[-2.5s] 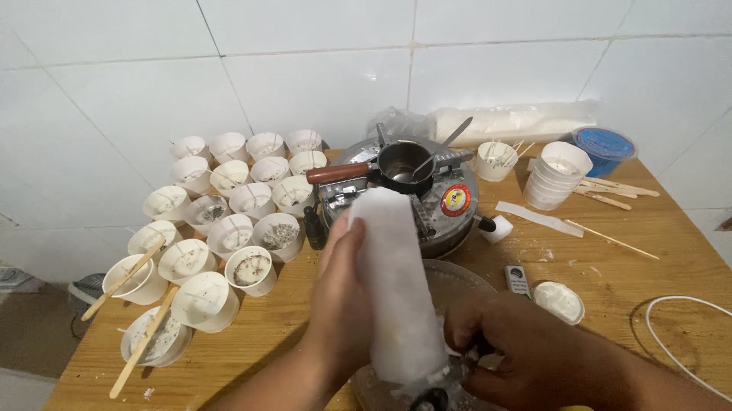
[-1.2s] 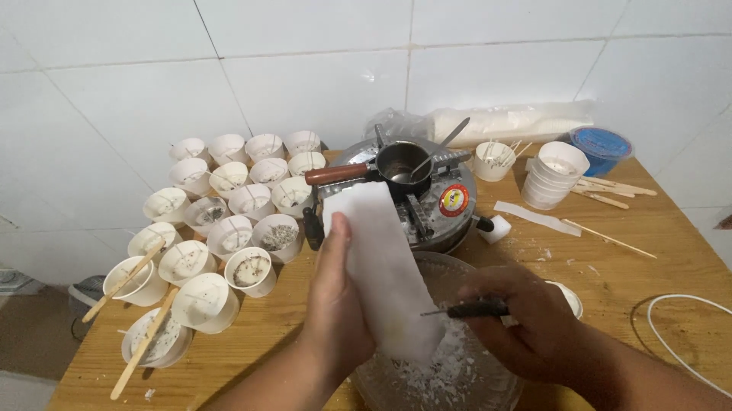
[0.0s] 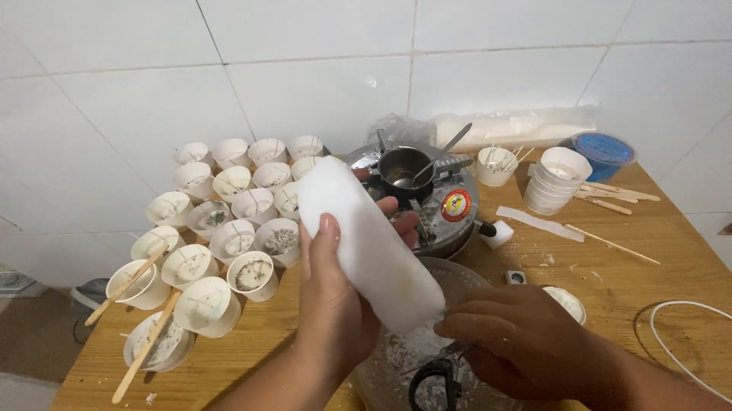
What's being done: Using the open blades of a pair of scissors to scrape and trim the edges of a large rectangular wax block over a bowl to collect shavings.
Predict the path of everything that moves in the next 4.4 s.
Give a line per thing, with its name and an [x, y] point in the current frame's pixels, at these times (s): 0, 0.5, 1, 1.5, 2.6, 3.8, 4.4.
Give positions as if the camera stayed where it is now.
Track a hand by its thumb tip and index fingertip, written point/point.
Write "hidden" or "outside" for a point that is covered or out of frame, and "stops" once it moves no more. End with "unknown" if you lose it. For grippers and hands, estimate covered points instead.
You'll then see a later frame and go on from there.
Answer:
white rectangular wax block: [372, 245] [387, 279] [405, 285] [420, 300] [432, 326] stops
black-handled scissors: [451, 356] [497, 357] [468, 356] [443, 346] [487, 288] [460, 313] [488, 275]
left hand: [328, 217]/[342, 196] [363, 238]/[384, 211] [362, 230]/[440, 256] [394, 231]/[421, 202] [428, 258]/[455, 234] [428, 258]/[456, 238] [431, 257]/[462, 240]
right hand: [469, 341]/[441, 328] [511, 355]/[481, 315] [485, 372]/[470, 338] [451, 358]/[472, 350] [497, 297]/[521, 285] [463, 328]/[482, 341] [502, 287]/[517, 279]

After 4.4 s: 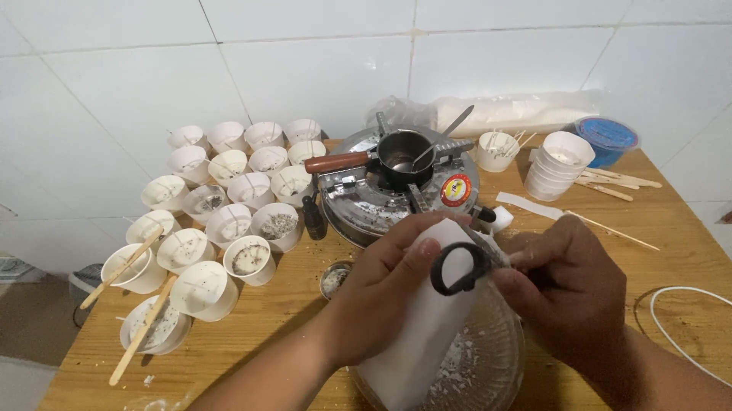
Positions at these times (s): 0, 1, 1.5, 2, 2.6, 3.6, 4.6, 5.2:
white rectangular wax block: [432, 311] [430, 305] [435, 297] [438, 293] [438, 306] [434, 308] [438, 297] [386, 267]
black-handled scissors: [489, 260] [476, 286] [464, 310] [444, 337] [486, 294] [493, 287] [459, 333] [474, 306]
left hand: [432, 241]/[464, 224] [427, 245]/[453, 218] [428, 250]/[452, 216] [423, 249]/[452, 217] [434, 259]/[461, 221] [433, 257]/[460, 223] [429, 256]/[454, 221] [367, 217]/[381, 215]
right hand: [503, 273]/[519, 264] [491, 299]/[513, 286] [468, 319]/[506, 330] [451, 347]/[497, 342] [486, 301]/[526, 327] [508, 301]/[529, 286] [461, 336]/[506, 341] [482, 320]/[486, 289]

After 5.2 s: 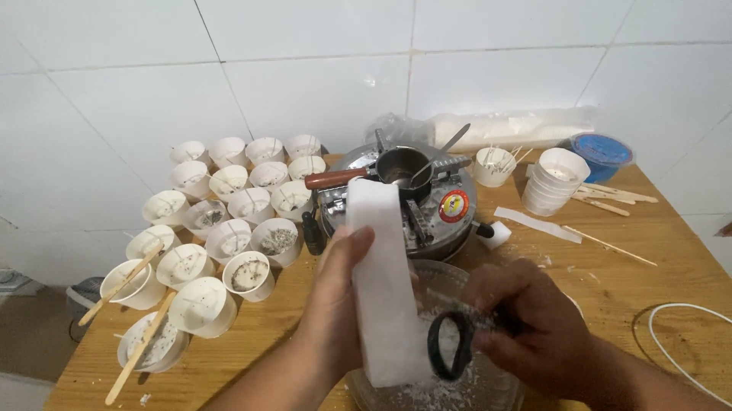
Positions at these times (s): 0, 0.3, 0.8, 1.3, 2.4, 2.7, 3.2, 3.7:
white rectangular wax block: [384, 283] [371, 270] [387, 289] [392, 286] [398, 282] [405, 287] [400, 283] [404, 289]
black-handled scissors: [471, 324] [460, 338] [428, 371] [432, 372] [430, 375] [428, 372] [440, 351] [450, 336]
left hand: [365, 234]/[379, 231] [327, 215]/[416, 218] [365, 231]/[426, 274] [367, 226]/[432, 276] [373, 229]/[439, 277] [381, 235]/[444, 285] [375, 233]/[437, 278] [390, 234]/[437, 285]
right hand: [479, 338]/[483, 307] [473, 333]/[466, 323] [445, 375]/[442, 351] [451, 375]/[451, 353] [448, 375]/[445, 349] [446, 372]/[443, 350] [460, 372]/[457, 363] [469, 338]/[492, 337]

